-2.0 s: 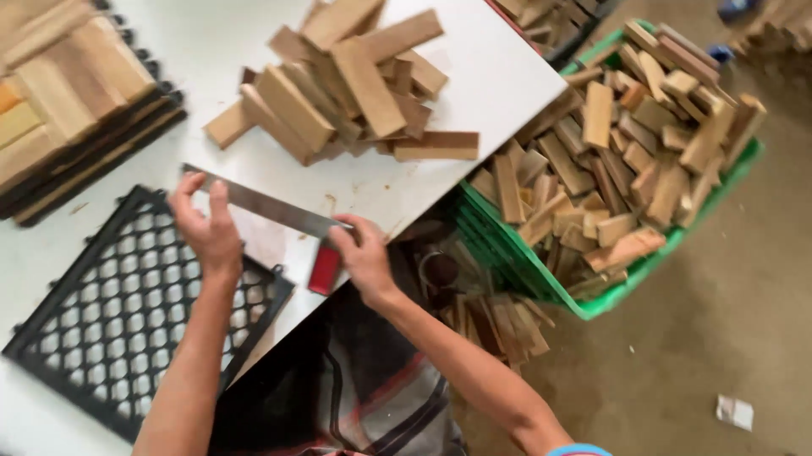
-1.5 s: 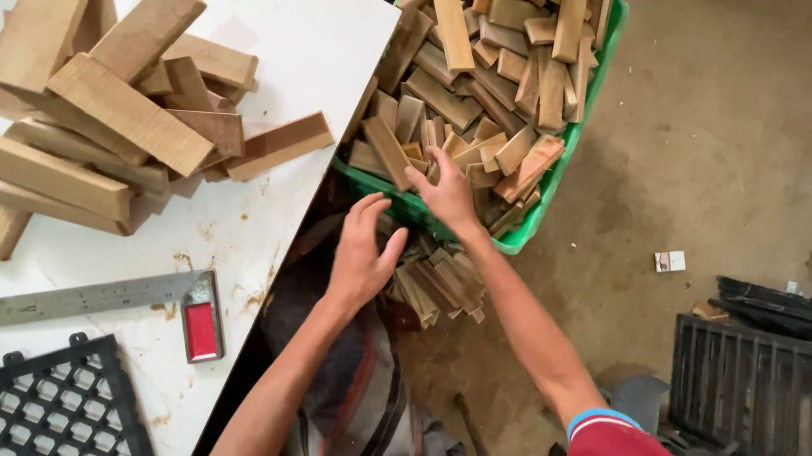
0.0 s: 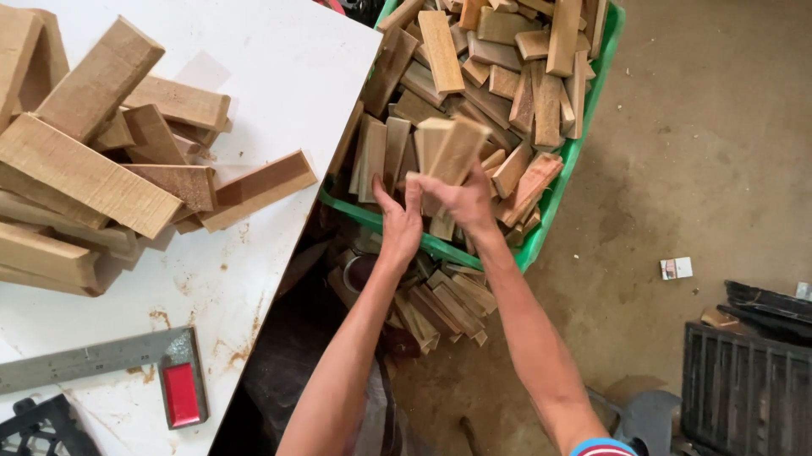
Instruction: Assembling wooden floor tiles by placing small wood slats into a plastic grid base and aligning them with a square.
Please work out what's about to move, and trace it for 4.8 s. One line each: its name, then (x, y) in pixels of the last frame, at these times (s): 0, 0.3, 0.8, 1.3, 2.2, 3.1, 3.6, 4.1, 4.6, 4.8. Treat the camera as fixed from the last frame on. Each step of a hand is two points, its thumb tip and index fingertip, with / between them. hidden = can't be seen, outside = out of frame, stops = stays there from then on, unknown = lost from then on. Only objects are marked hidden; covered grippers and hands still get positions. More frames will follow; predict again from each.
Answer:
bundle of wood slats: (449, 152) (480, 181) (568, 182) (494, 181) (477, 179) (465, 195) (280, 121) (30, 120) (76, 114) (107, 144)
left hand: (417, 180)/(377, 176) (422, 159)/(408, 165) (460, 202)/(415, 164) (461, 178)/(430, 171) (466, 168)/(432, 160) (458, 180)/(439, 168) (285, 120)/(226, 57) (57, 124)/outside (45, 370)/outside outside
right hand: (406, 180)/(439, 151) (450, 177)/(483, 162) (556, 163)/(559, 182) (510, 194)/(568, 166) (481, 173)/(520, 157) (464, 177)/(494, 150) (285, 133)/(344, 9) (85, 104)/outside (145, 120)/(167, 37) (157, 100)/(175, 31)

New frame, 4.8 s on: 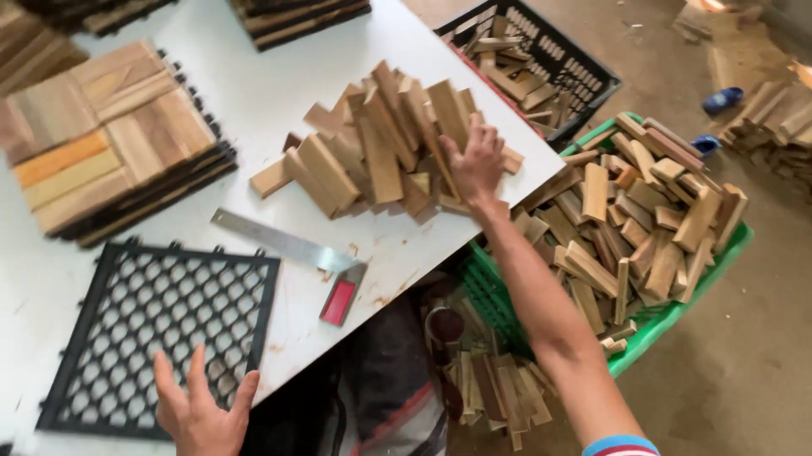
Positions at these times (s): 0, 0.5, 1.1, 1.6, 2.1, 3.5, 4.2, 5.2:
black plastic grid base: (165, 339) (183, 327) (154, 354) (118, 370) (118, 370) (159, 337) (173, 337) (170, 334)
honey-brown wood slat: (448, 117) (443, 123) (374, 198) (219, 399) (211, 449) outside outside outside
left hand: (250, 375)/(200, 350) outside/(160, 439) (226, 424)/(202, 402) (206, 366)/(253, 343) (186, 418)/(236, 389) outside outside outside
right hand: (443, 137)/(475, 112) (464, 148)/(464, 128) (393, 199)/(386, 206) (242, 397)/(229, 361) (154, 427)/(144, 368) (224, 417)/(198, 411) (248, 396)/(234, 372) (193, 448)/(167, 416)

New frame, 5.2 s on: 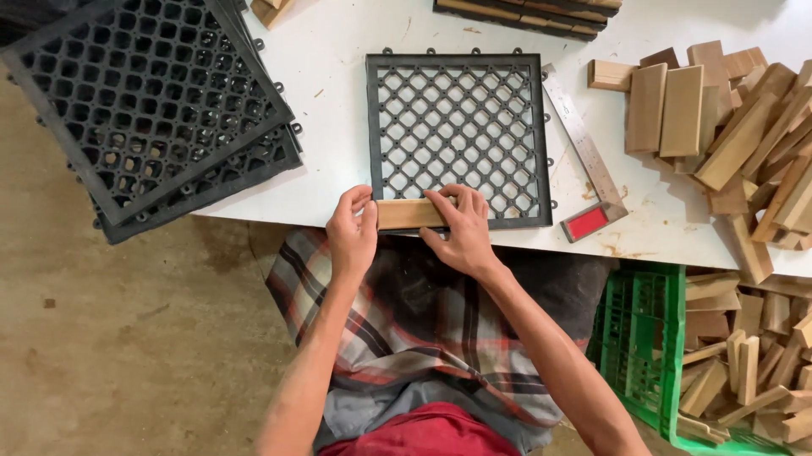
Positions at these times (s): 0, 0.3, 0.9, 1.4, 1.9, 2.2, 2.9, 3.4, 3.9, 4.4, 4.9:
pale yellow wood slat: (681, 111) (681, 111) (681, 111) (656, 146) (461, 212) (506, 232) (442, 261) (406, 221) (428, 169) (418, 186) (421, 179)
left hand: (371, 203)/(367, 189) (379, 212)/(374, 192) (428, 229)/(414, 190) (428, 228)/(414, 193) (465, 193)/(475, 170) (472, 245)/(495, 198) (411, 239)/(471, 246) (378, 214)/(423, 193) (385, 180)/(388, 156) (416, 209)/(395, 172) (424, 229)/(397, 162)
right hand: (421, 232)/(427, 194) (414, 239)/(419, 201) (588, 160)/(623, 129) (663, 175)/(645, 162) (462, 266)/(478, 215) (463, 260)/(480, 195) (470, 255)/(470, 214) (447, 276)/(459, 233) (457, 181)/(475, 152) (444, 189)/(459, 159) (451, 201)/(463, 168)

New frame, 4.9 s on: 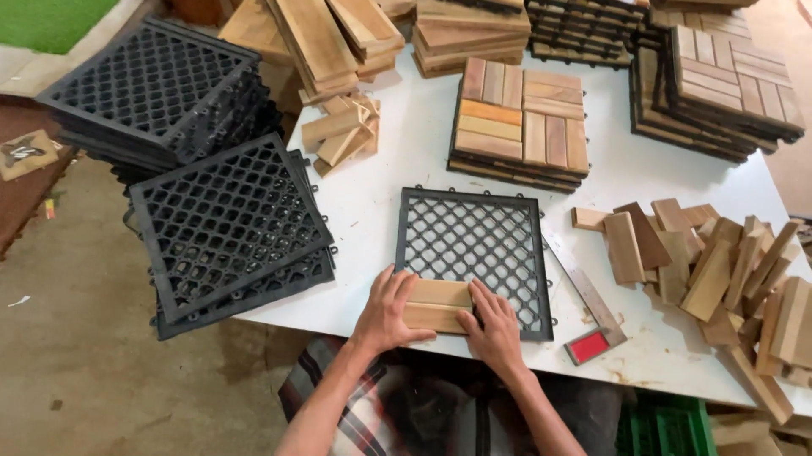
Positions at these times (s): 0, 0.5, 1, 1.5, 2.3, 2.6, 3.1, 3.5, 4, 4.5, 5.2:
pinkish-tan wood slat: (623, 247) (627, 245) (607, 253) (482, 343) (461, 361) (429, 344) (463, 255) (427, 268) stops
dark reddish-brown wood slat: (644, 236) (644, 236) (644, 236) (644, 236) (644, 236) (644, 236) (644, 236) (644, 236) (644, 236) (644, 236) (598, 279)
left hand: (436, 336)/(415, 276) (434, 334)/(420, 276) (438, 336)/(425, 277) (433, 305)/(488, 311) (468, 356)/(471, 339) (408, 332)/(407, 327) (385, 268)/(389, 258) (398, 267)/(402, 251) (394, 270)/(400, 250) (386, 274)/(385, 249) (383, 262)/(389, 260)
right hand: (461, 313)/(471, 285) (620, 279)/(649, 267) (615, 282)/(612, 270) (506, 325)/(500, 324) (442, 411)/(457, 343) (508, 378)/(520, 310) (468, 272)/(480, 243) (435, 281)/(430, 256) (458, 297)/(471, 268) (585, 273)/(626, 253) (625, 305)/(612, 293)

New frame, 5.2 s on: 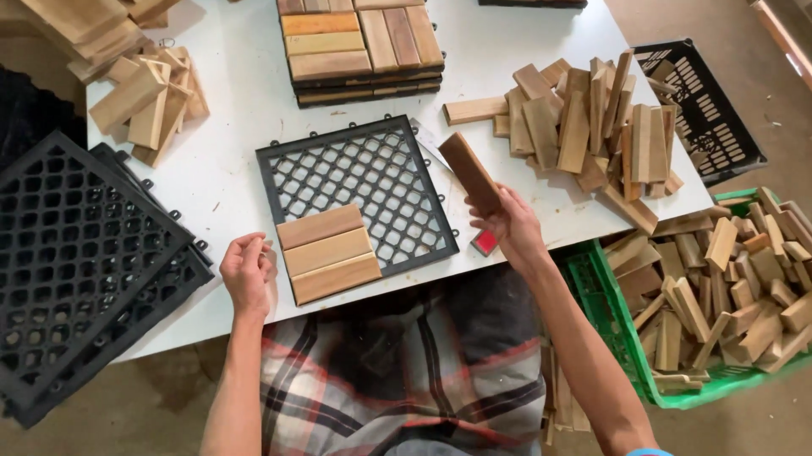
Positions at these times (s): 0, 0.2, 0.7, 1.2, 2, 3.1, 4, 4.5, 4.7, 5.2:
dark reddish-brown wood slat: (473, 175) (459, 221) (385, 291) (401, 250) (411, 259) stops
light beige wood slat: (542, 133) (542, 133) (542, 133) (542, 133) (542, 133) (542, 133) (497, 175) (405, 271) (400, 284) (357, 263)
left hand: (257, 240)/(264, 236) (270, 271)/(279, 264) (363, 269)/(378, 279) (335, 256)/(328, 244) (337, 263)/(332, 236) (402, 280)/(387, 244) (404, 280)/(387, 247) (382, 248)/(410, 230) (375, 257)/(410, 251) (315, 251)/(350, 232)
right hand: (502, 191)/(490, 183) (499, 230)/(477, 225) (387, 319)/(388, 274) (380, 272)/(372, 235) (403, 276)/(394, 245) (436, 272)/(431, 231) (500, 175)/(498, 163) (420, 274)/(420, 255) (445, 245)/(425, 230) (409, 306)/(409, 261)

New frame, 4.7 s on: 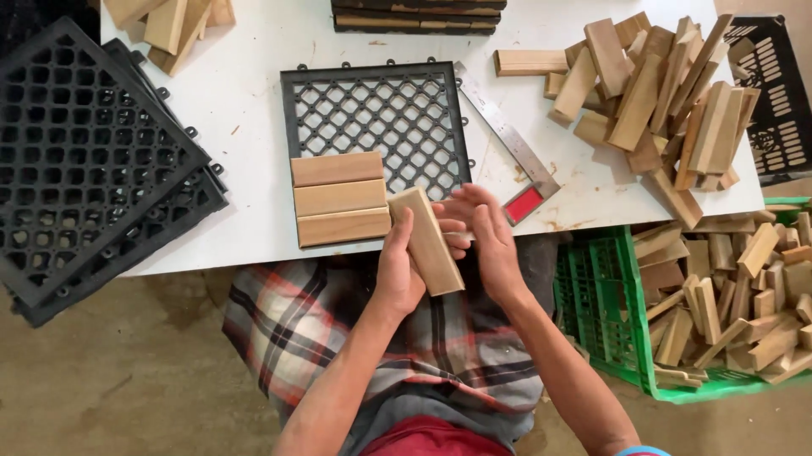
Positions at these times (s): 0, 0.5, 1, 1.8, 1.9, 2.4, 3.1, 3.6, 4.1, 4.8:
light beige wood slat: (426, 241) (382, 213) (421, 183) (421, 187) stops
golden streaked wood slat: (636, 104) (636, 104) (636, 104) (636, 104) (636, 104) (636, 104) (558, 163) (440, 168) (418, 164) (417, 164)
left hand: (406, 208)/(442, 207) (342, 192)/(380, 178) (368, 190)/(361, 175) (374, 196)/(350, 160) (373, 196)/(348, 161) (360, 202)/(327, 163) (363, 200)/(331, 163) (382, 175)/(372, 144) (367, 172)/(357, 153) (366, 173)/(357, 158)
right hand: (483, 206)/(462, 187) (434, 265)/(441, 217) (432, 218)/(436, 159) (406, 240)/(403, 181) (409, 238)/(408, 182) (552, 140)/(581, 110) (580, 168)/(558, 167) (454, 149)/(447, 147) (424, 165)/(424, 148) (402, 200)/(419, 148)

